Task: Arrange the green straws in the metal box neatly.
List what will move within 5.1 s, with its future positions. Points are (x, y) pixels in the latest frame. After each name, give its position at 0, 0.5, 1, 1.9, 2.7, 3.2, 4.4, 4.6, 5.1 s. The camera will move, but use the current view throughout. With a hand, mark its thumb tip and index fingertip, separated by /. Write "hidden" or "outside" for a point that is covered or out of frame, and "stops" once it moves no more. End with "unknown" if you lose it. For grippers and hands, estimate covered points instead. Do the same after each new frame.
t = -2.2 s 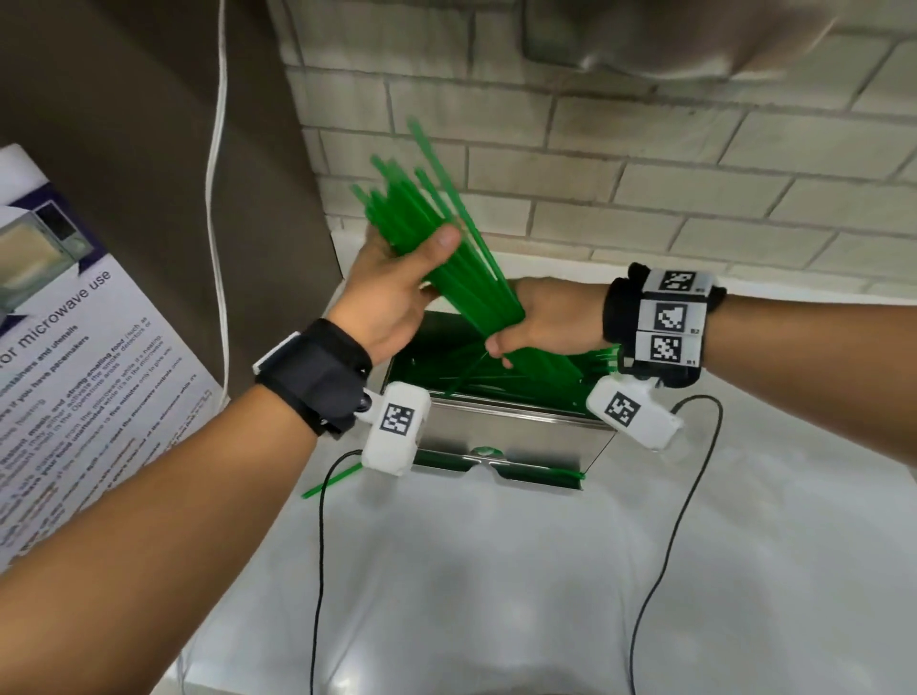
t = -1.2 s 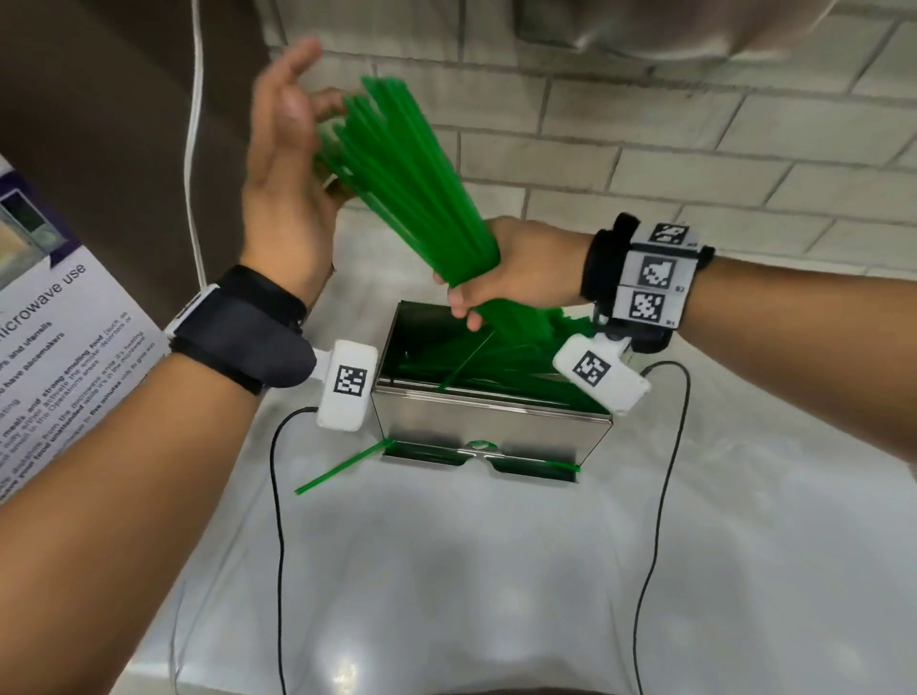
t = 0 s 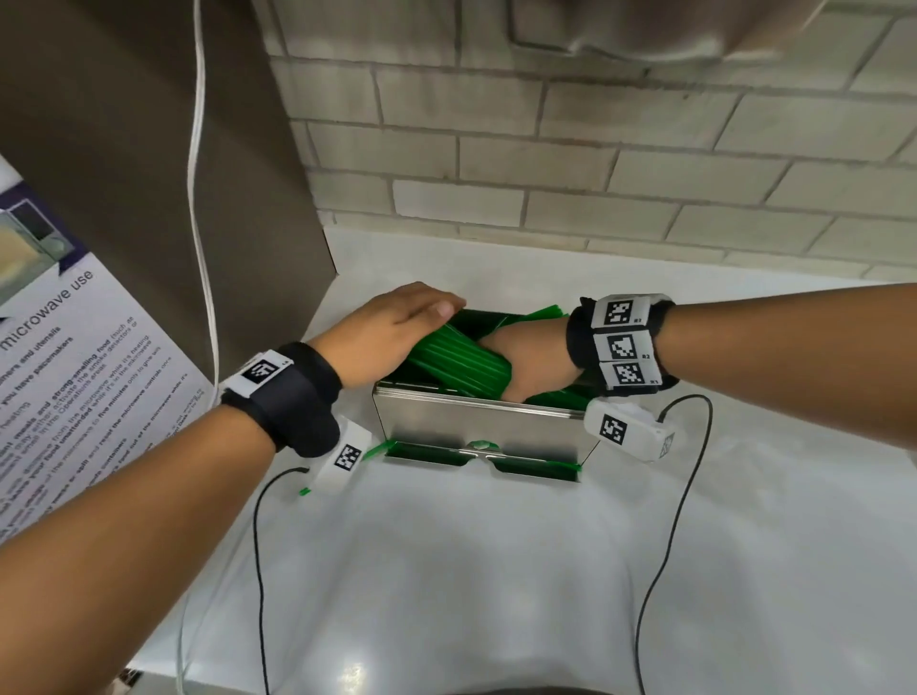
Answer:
bunch of green straws: (470, 364) (468, 381) (487, 383) (480, 382) (482, 371) (478, 362) stops
single green straw: (370, 454) (370, 454) (370, 454) (370, 454) (370, 454) (370, 454) (370, 454) (370, 454) (336, 474)
left hand: (447, 300)/(466, 304) (446, 361)/(448, 366) (453, 386)/(443, 371) (400, 376)/(426, 384) (450, 340)/(463, 338) (426, 382)/(434, 394) (336, 343)/(322, 358) (359, 472)/(339, 457) (299, 498)/(297, 487)
right hand: (496, 400)/(481, 381) (502, 397)/(515, 391) (520, 399)/(517, 382) (528, 396)/(534, 398) (521, 395)/(558, 394) (500, 394)/(492, 400) (486, 356)/(485, 355) (520, 381)/(512, 390) (523, 387)/(524, 398)

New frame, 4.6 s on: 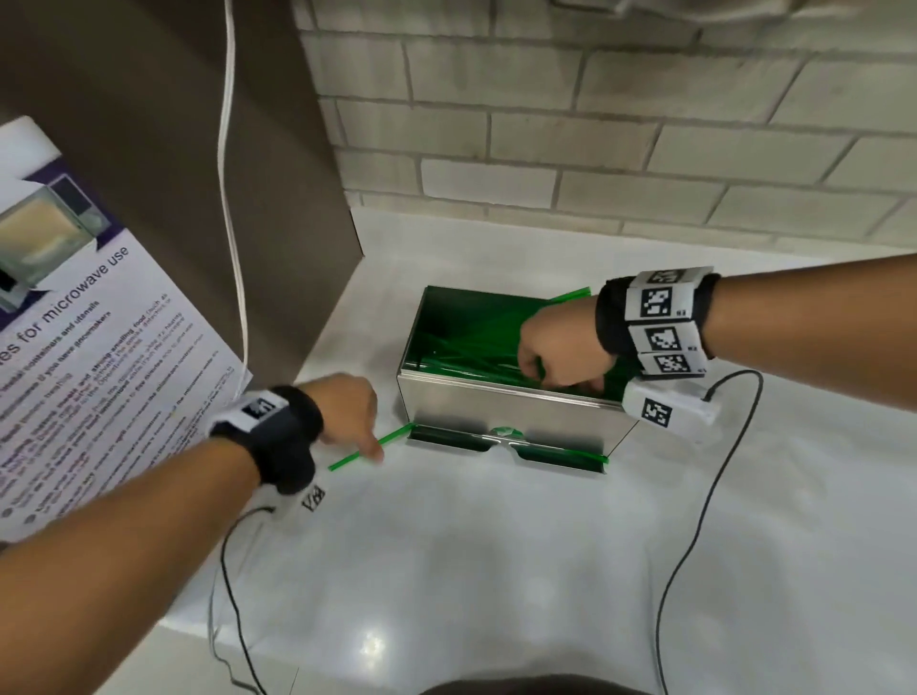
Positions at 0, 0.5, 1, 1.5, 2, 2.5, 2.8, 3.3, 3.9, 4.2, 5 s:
bunch of green straws: (494, 348) (494, 348) (494, 348) (494, 348) (527, 351) (536, 344) (540, 346) (562, 320) (562, 265) (580, 171) (543, 364)
single green straw: (372, 447) (366, 450) (371, 355) hidden hidden hidden hidden hidden hidden hidden hidden
left hand: (382, 453)/(363, 437) (324, 476)/(322, 465) (306, 346)/(284, 342) (490, 351)/(480, 349) (488, 364)/(503, 343) (493, 346)/(476, 346) (499, 361)/(508, 331) (527, 365)/(523, 333) (535, 303)/(525, 315) (541, 211)/(516, 228) (511, 371)/(484, 364)
right hand: (547, 368)/(539, 376) (551, 374)/(551, 385) (550, 368)/(543, 371) (555, 362)/(566, 357) (559, 372)/(568, 370) (567, 335)/(564, 339) (577, 345)/(556, 340) (565, 338)/(535, 322) (510, 224)/(546, 247) (519, 144)/(558, 217) (582, 366)/(565, 366)

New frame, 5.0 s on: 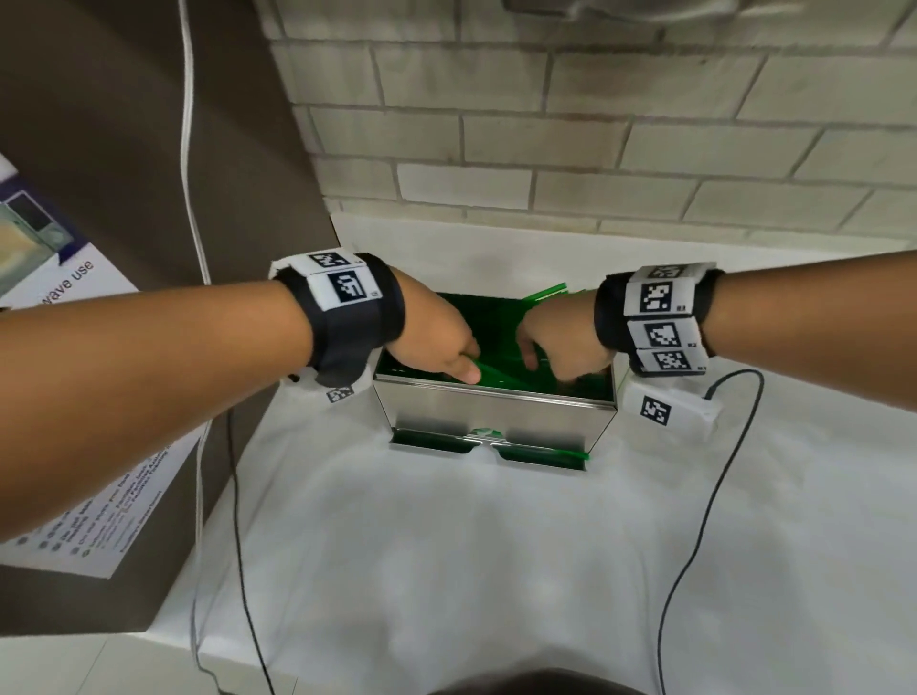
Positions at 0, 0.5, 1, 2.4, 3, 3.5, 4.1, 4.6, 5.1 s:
bunch of green straws: (497, 365) (526, 332) (485, 347) (503, 306) (482, 355) (491, 350) (485, 351) (487, 346) (493, 311)
left hand: (484, 372)/(461, 366) (504, 329)/(492, 332) (428, 335)/(431, 348) (425, 303)/(416, 294) (475, 370)/(465, 341) (468, 314)/(481, 317) (459, 367)/(455, 362) (453, 371)/(466, 311) (487, 351)/(476, 321)
right hand: (556, 365)/(541, 365) (608, 284)/(589, 298) (523, 362)/(518, 358) (529, 350)/(528, 312) (484, 380)/(511, 372) (506, 366)/(527, 347) (516, 362)/(548, 366) (535, 341)/(555, 355) (584, 295)/(571, 307)

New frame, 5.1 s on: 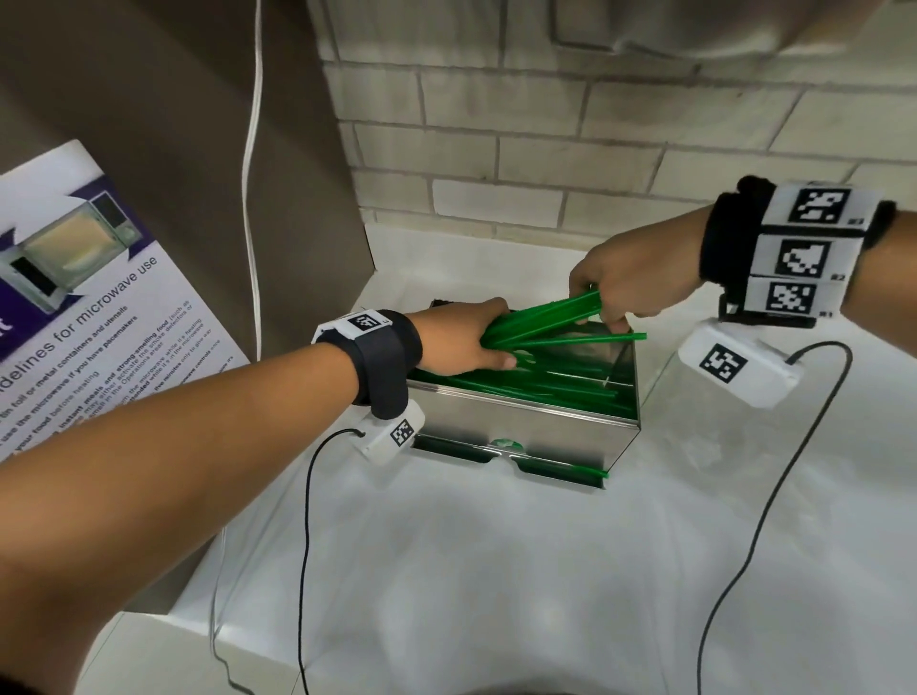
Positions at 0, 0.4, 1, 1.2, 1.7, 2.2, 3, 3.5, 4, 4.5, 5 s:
bunch of green straws: (523, 324) (535, 312) (529, 295) (492, 308) (513, 369) (505, 366) (522, 380) (525, 376) (520, 380) (531, 383) (514, 378)
single green straw: (566, 340) (599, 326) (473, 232) (396, 166) (445, 183) (511, 319) hidden hidden hidden hidden hidden
left hand: (513, 363)/(503, 334) (529, 331)/(517, 321) (492, 248)/(482, 257) (416, 183)/(396, 212) (445, 181)/(462, 201) (485, 297)/(486, 254) (493, 377)/(477, 366) (495, 388)/(495, 351) (472, 382)/(466, 373) (490, 383)/(503, 341) (486, 394)/(491, 356)
right hand: (613, 314)/(600, 325) (555, 324)/(598, 329) (528, 329)/(542, 332) (489, 340)/(500, 349) (568, 398)/(570, 396) (522, 349)/(521, 366) (548, 395)/(550, 369) (567, 390)/(519, 354) (558, 403)/(566, 385) (509, 373)/(517, 375) (523, 373)/(516, 352)

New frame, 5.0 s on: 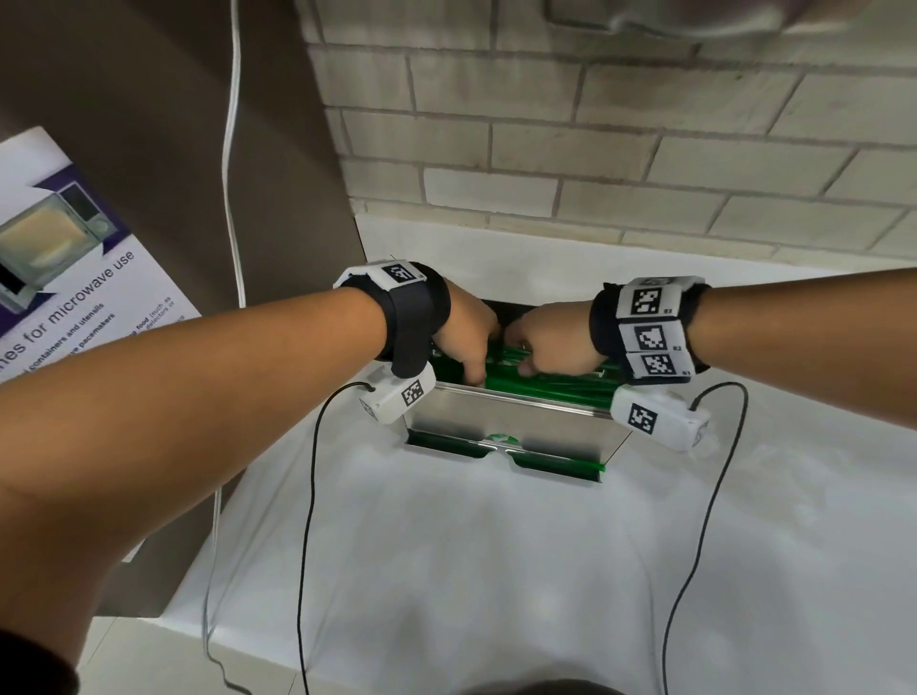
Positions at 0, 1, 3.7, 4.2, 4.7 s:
left hand: (480, 389)/(485, 350) (484, 382)/(479, 349) (492, 368)/(466, 390) unknown
right hand: (518, 367)/(511, 345) (536, 385)/(545, 366) (561, 393)/(559, 393) (558, 383)/(551, 378) (537, 385)/(540, 377)

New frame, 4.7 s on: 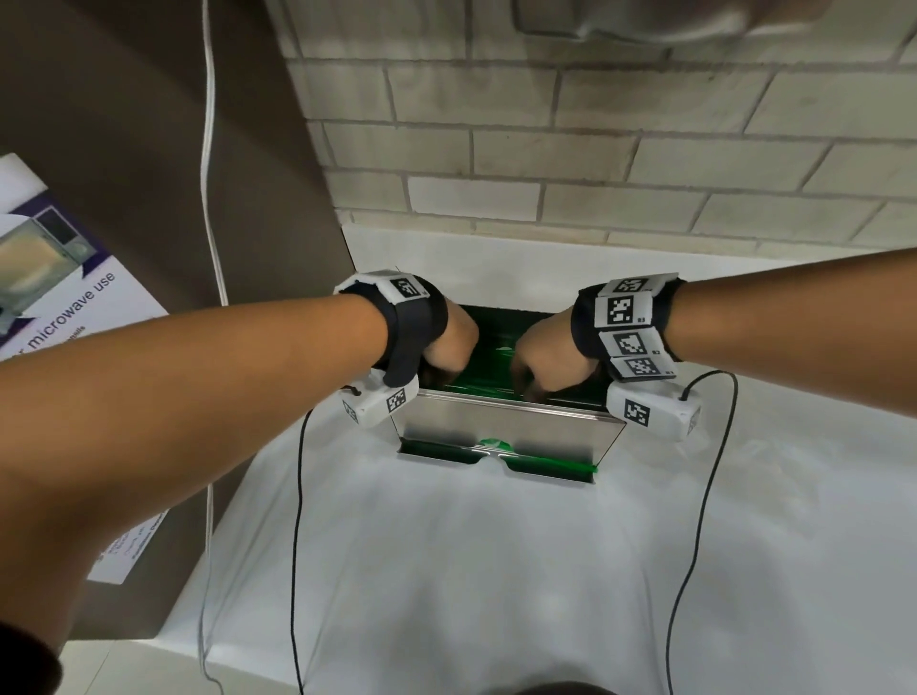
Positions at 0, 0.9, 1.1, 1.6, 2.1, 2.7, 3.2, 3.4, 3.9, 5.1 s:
left hand: (444, 369)/(439, 369) (439, 374)/(438, 390) (439, 375)/(425, 386) (461, 358)/(440, 359) (459, 374)/(436, 374) (471, 365)/(455, 351) (465, 372)/(440, 376) (458, 372)/(433, 378) (464, 374)/(443, 364) (471, 379)/(438, 392)
right hand: (525, 389)/(529, 380) (554, 391)/(539, 409) (557, 394)/(542, 408) (545, 354)/(575, 360) (545, 356)/(570, 369) (551, 354)/(579, 360) (548, 378)/(578, 386) (550, 369)/(581, 375) (559, 367)/(588, 383) (547, 387)/(536, 405)

